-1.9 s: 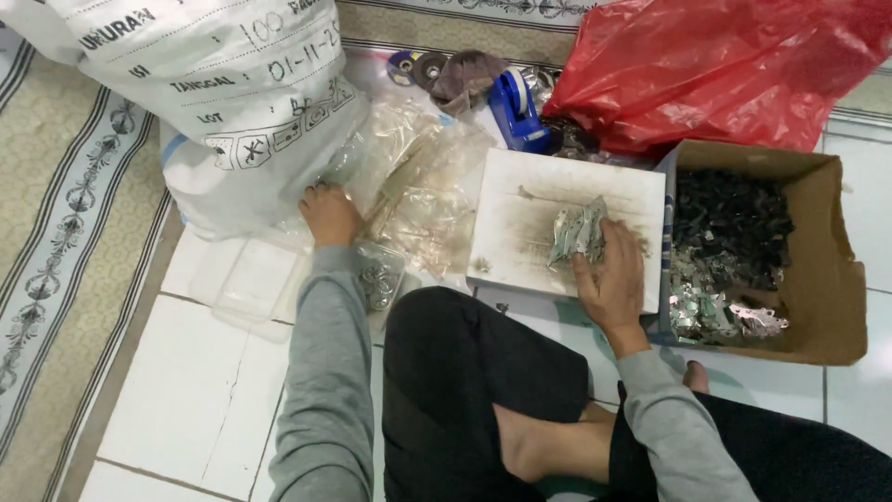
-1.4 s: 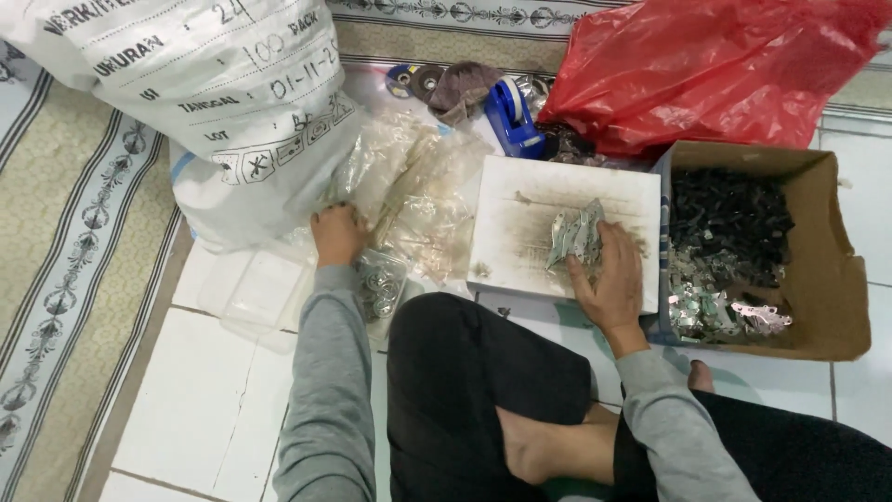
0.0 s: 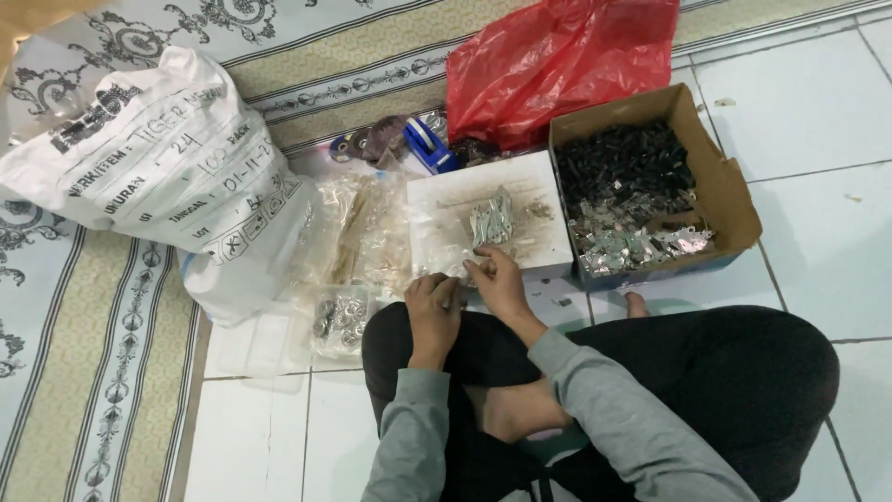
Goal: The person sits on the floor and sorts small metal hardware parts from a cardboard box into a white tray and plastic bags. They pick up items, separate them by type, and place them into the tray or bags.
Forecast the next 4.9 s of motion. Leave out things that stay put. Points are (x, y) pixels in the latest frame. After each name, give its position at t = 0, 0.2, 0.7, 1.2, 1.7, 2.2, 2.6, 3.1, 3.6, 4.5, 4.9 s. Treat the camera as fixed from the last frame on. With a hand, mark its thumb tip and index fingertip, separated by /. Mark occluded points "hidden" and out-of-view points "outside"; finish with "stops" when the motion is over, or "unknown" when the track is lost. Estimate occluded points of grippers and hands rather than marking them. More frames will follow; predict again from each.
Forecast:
small clear plastic bag: (446, 251) (442, 242) (429, 214) (415, 214) (408, 217) (420, 216) stops
flat silver metal piece: hidden hidden hidden (487, 210) (480, 215) (475, 225) hidden hidden hidden hidden hidden
flat silver metal piece: hidden hidden hidden hidden hidden hidden hidden hidden (490, 224) (472, 232) (467, 221)
left hand: (454, 290)/(458, 283) (449, 275)/(454, 270) (430, 232)/(432, 229) (438, 237)/(441, 235) (432, 238)/(437, 233) (443, 242)/(451, 236) (439, 240)/(442, 228) (445, 236)/(447, 224) (444, 235)/(448, 227) (447, 236)/(452, 217) (449, 237)/(455, 218)
right hand: (469, 262)/(476, 252) (455, 274)/(473, 242) (463, 227)/(509, 219) (487, 227)/(503, 221) (476, 237)/(492, 230) (472, 232)/(479, 230) (471, 220)/(478, 205) (469, 226)/(495, 217) (487, 224)/(504, 217) (465, 243)/(477, 236) (457, 226)/(480, 204)

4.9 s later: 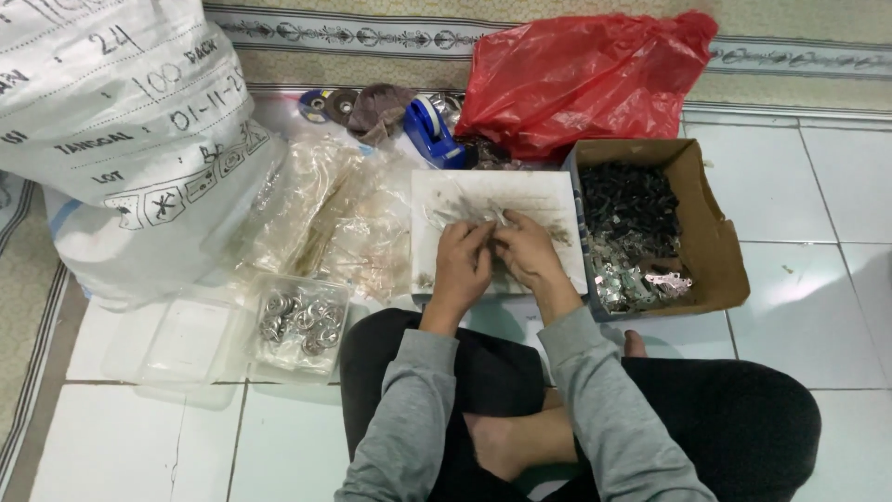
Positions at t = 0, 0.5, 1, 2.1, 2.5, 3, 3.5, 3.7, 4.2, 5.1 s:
flat silver metal piece: hidden hidden hidden hidden (519, 236) (526, 235) (489, 230) (487, 228) (490, 227) hidden
left hand: (485, 245)/(496, 225) (492, 246)/(475, 220) (479, 237)/(475, 232) (474, 238)/(474, 226) (475, 238)/(475, 227) (474, 236)/(473, 221) (478, 249)/(481, 221) (482, 250)/(484, 222) (483, 250)/(487, 221) (463, 231)/(464, 225)
right hand: (486, 232)/(503, 210) (525, 237)/(547, 230) (522, 248)/(527, 239) (521, 248)/(526, 241) (527, 246)/(530, 240) (527, 250)/(536, 244) (493, 227)/(502, 218) (490, 224)/(498, 220) (497, 234)/(501, 213) (499, 228)/(507, 219)

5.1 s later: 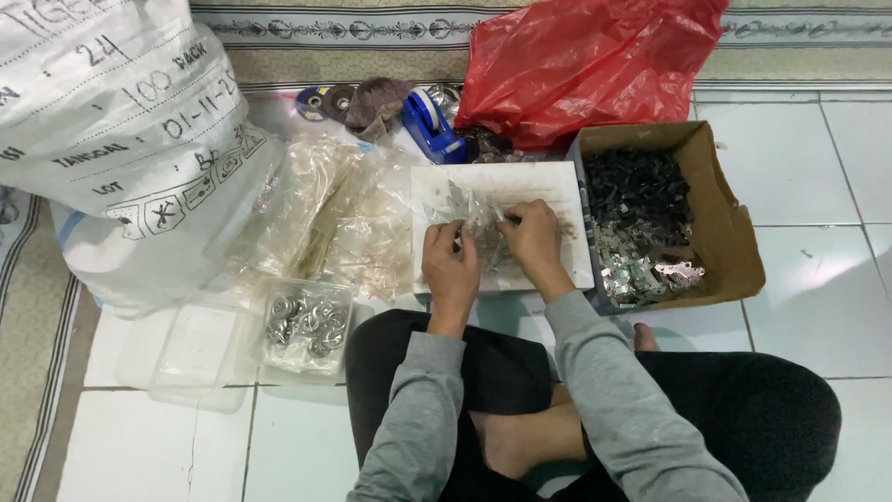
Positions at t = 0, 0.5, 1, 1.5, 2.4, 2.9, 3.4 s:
small clear plastic bag: (460, 209) (459, 210) (453, 206) (442, 198) (435, 197) stops
left hand: (462, 229)/(464, 223) (474, 231)/(475, 221) (485, 230)/(486, 220) stops
right hand: (501, 224)/(509, 214) (515, 228)/(521, 218) (490, 238)/(498, 232) (491, 256)/(536, 236) (509, 249)/(512, 235) (508, 258)/(513, 249) (501, 240)/(504, 232)

